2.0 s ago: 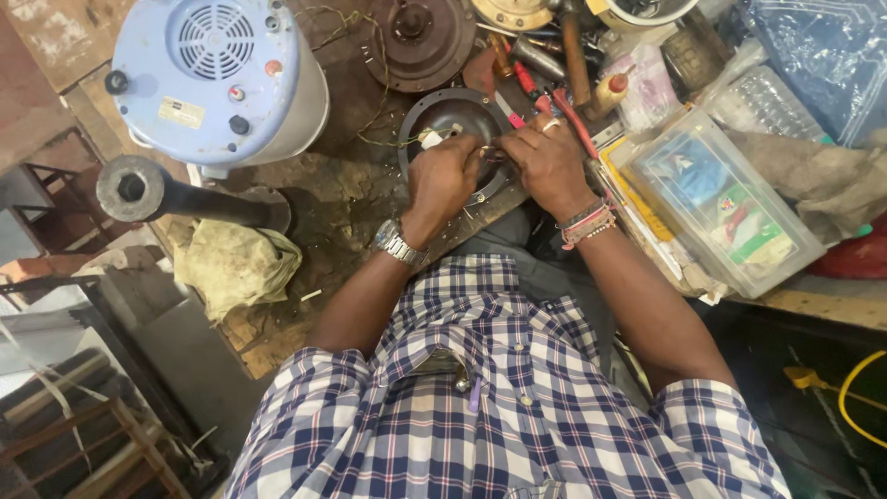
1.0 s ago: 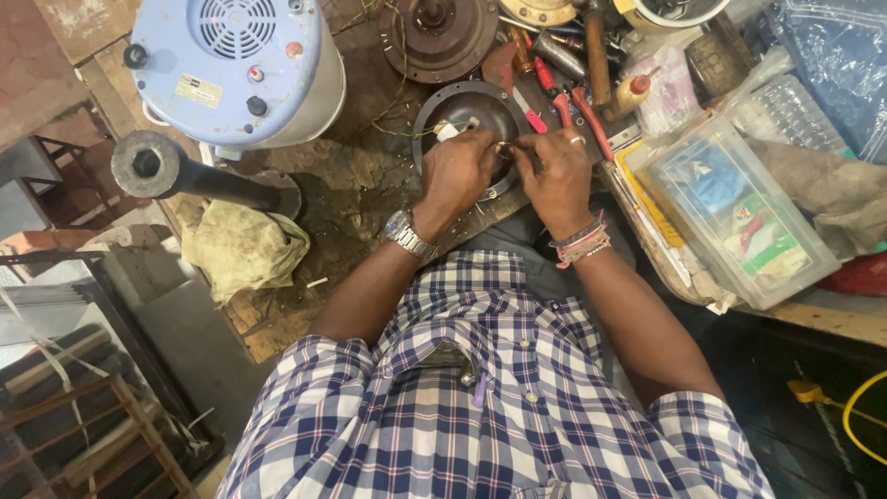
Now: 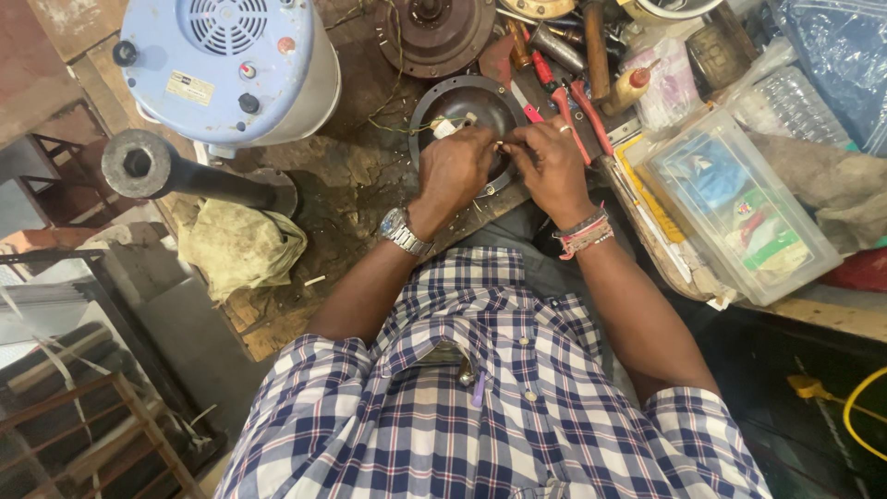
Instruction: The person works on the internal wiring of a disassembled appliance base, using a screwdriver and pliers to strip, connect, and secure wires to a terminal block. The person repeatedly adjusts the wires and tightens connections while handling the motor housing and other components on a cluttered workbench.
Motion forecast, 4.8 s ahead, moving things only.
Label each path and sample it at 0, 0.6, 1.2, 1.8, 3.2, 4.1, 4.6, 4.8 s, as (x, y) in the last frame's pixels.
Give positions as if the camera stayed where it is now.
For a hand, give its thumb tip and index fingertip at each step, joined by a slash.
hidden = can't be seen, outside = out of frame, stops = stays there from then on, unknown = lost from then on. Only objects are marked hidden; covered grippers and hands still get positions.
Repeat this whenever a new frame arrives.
left hand: (490, 147)/(492, 139) (443, 135)/(457, 108) (420, 201)/(439, 185) (429, 206)/(454, 190) (497, 156)/(503, 141) (495, 154)/(498, 149) stops
right hand: (509, 150)/(514, 137) (501, 144)/(502, 140) (482, 177)/(492, 163) (508, 150)/(514, 145) (515, 148)/(517, 142) (510, 154)/(509, 150) (508, 161)/(514, 150) (509, 146)/(509, 145)

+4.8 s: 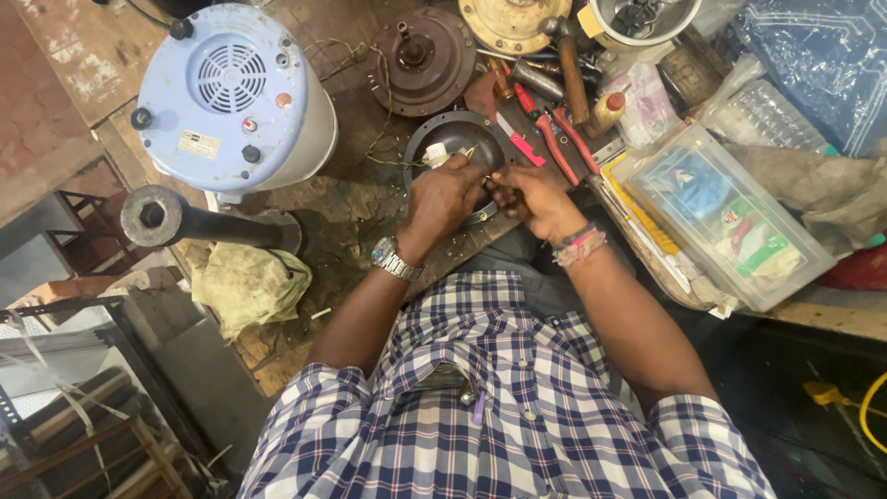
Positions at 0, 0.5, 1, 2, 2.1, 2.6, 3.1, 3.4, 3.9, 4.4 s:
left hand: (479, 179)/(488, 171) (474, 179)/(482, 169) (480, 184)/(482, 176) (483, 180)/(488, 177) (481, 182)/(488, 176) (454, 171)/(452, 157) (473, 205)/(463, 188) (492, 177)/(491, 167) (485, 177)/(483, 172) (490, 181)/(487, 174)
right hand: (496, 173)/(496, 172) (503, 182)/(505, 180) (497, 176)/(496, 175) (508, 193)/(502, 176) (504, 190)/(504, 177) (485, 197)/(489, 176) (494, 183)/(496, 179) (499, 175)/(513, 176) (514, 161)/(516, 184) (497, 170)/(512, 176)

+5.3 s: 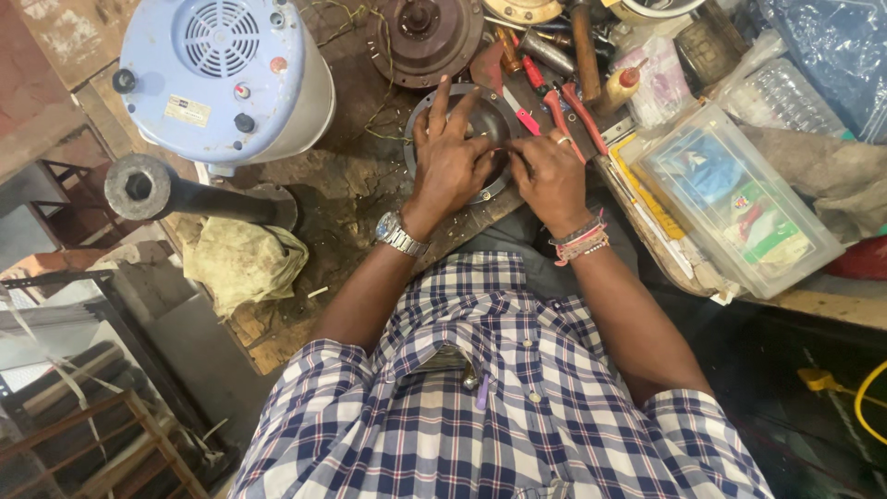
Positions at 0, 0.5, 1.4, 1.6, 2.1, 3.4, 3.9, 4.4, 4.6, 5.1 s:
black round motor housing with white capacitor and wires: (463, 143) (458, 142) (463, 143) (465, 148) (473, 135) (473, 142) (473, 142) (473, 142) (473, 142) (453, 177)
small white insulating sleeve: (317, 291) (317, 291) (317, 291) (317, 291) hidden hidden (381, 226) (383, 158) (379, 161) (371, 168)
left hand: (490, 157)/(489, 147) (483, 158)/(492, 147) (482, 175)/(484, 140) (422, 174)/(388, 155) (420, 127)/(411, 108) (339, 299)/(337, 279) (375, 231)/(368, 225) (373, 154)/(355, 135) (401, 166)/(388, 147) (401, 196)/(388, 176)
right hand: (512, 155)/(513, 143) (502, 152)/(510, 140) (506, 171)/(509, 151) (525, 153)/(535, 130) (509, 193)/(521, 165) (540, 234)/(538, 226) (540, 235)/(538, 226) (541, 228)/(539, 222) (535, 187)/(542, 167) (505, 203)/(507, 178)

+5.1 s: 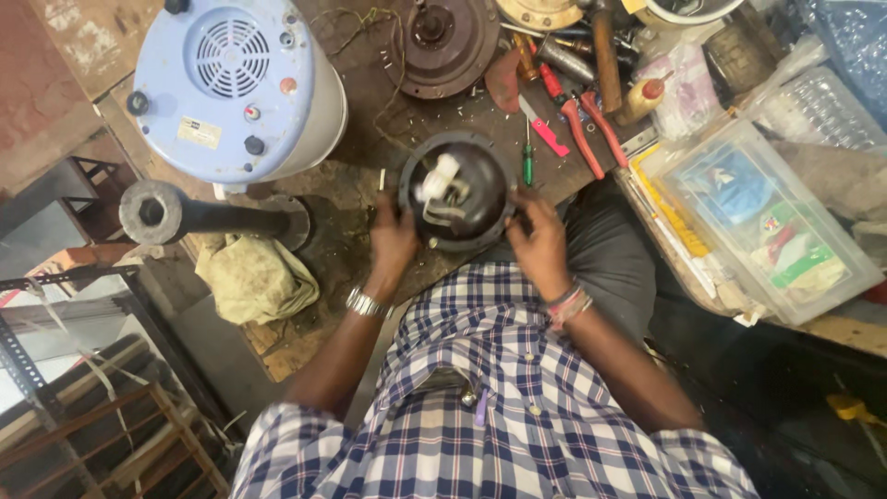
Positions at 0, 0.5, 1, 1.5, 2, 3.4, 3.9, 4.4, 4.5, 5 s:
black round motor housing with white capacitor and wires: (459, 191) (465, 181) (473, 148) (457, 159) (461, 158) (452, 155) stops
small green-handled screwdriver: (528, 155) (523, 135) (519, 123) (515, 111) hidden (537, 170) (494, 142) (498, 136) (494, 137) (510, 151)
left hand: (407, 209)/(394, 189) (411, 194)/(397, 169) (424, 165)/(399, 132) (431, 152)/(425, 133) (415, 174)/(408, 149) (418, 159)/(417, 148) (449, 165)/(457, 161) (457, 175)/(458, 162) (458, 175)/(456, 164) (450, 170)/(452, 162)
right hand: (511, 219)/(513, 193) (532, 170)/(522, 149) (534, 174)/(536, 119) (528, 154)/(518, 127) (526, 140)/(513, 118) (537, 139)/(547, 136) (467, 173)/(467, 165) (476, 166)/(475, 159) (473, 164)/(472, 157) (490, 164)/(492, 143)

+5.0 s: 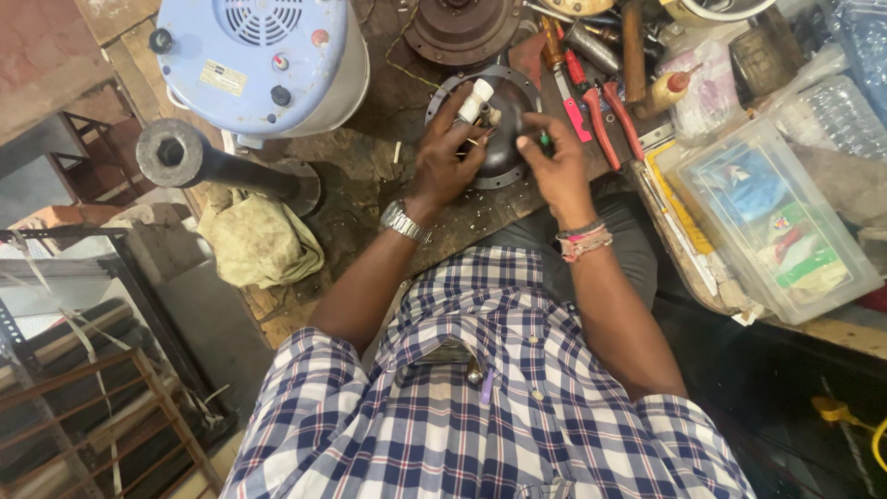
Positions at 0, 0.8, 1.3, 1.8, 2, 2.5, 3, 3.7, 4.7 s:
small green-handled screwdriver: (542, 130) (546, 146) (546, 143) (532, 145) (529, 144) (523, 143) (525, 142) (525, 139) (510, 142)
right hand: (519, 142)/(524, 121) (528, 158)/(526, 144) (542, 161)/(552, 130) (532, 155)/(536, 136) (530, 153)/(534, 135) (528, 147)/(524, 139) (514, 152)/(535, 128) (522, 149)/(534, 137) (510, 152)/(508, 128)

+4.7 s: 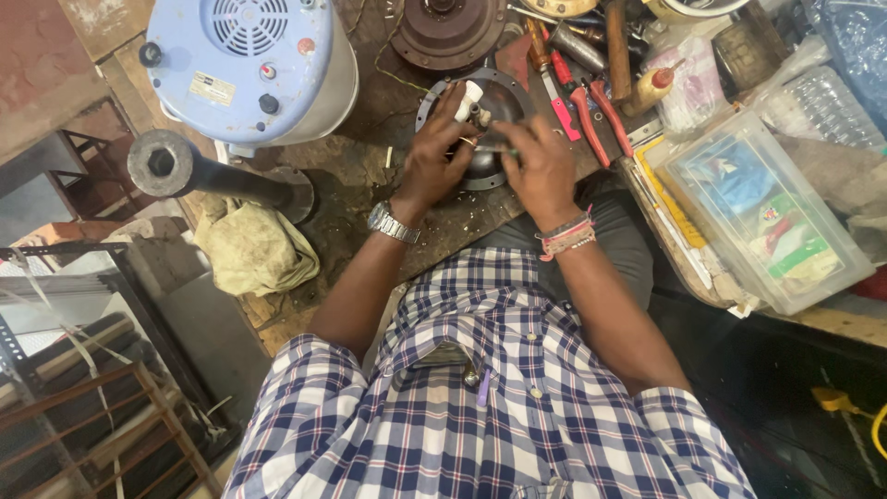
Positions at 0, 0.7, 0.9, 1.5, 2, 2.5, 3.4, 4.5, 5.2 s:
small green-handled screwdriver: (504, 141) (503, 147) (507, 143) (525, 134) (522, 134) (519, 133) stops
right hand: (505, 151)/(502, 128) (499, 149)/(493, 134) (494, 145)/(494, 128) (508, 139)/(513, 128) (507, 138)/(512, 129) (517, 144)/(522, 128) (513, 146)/(526, 126) (519, 137)/(526, 134) (519, 139)/(519, 135)

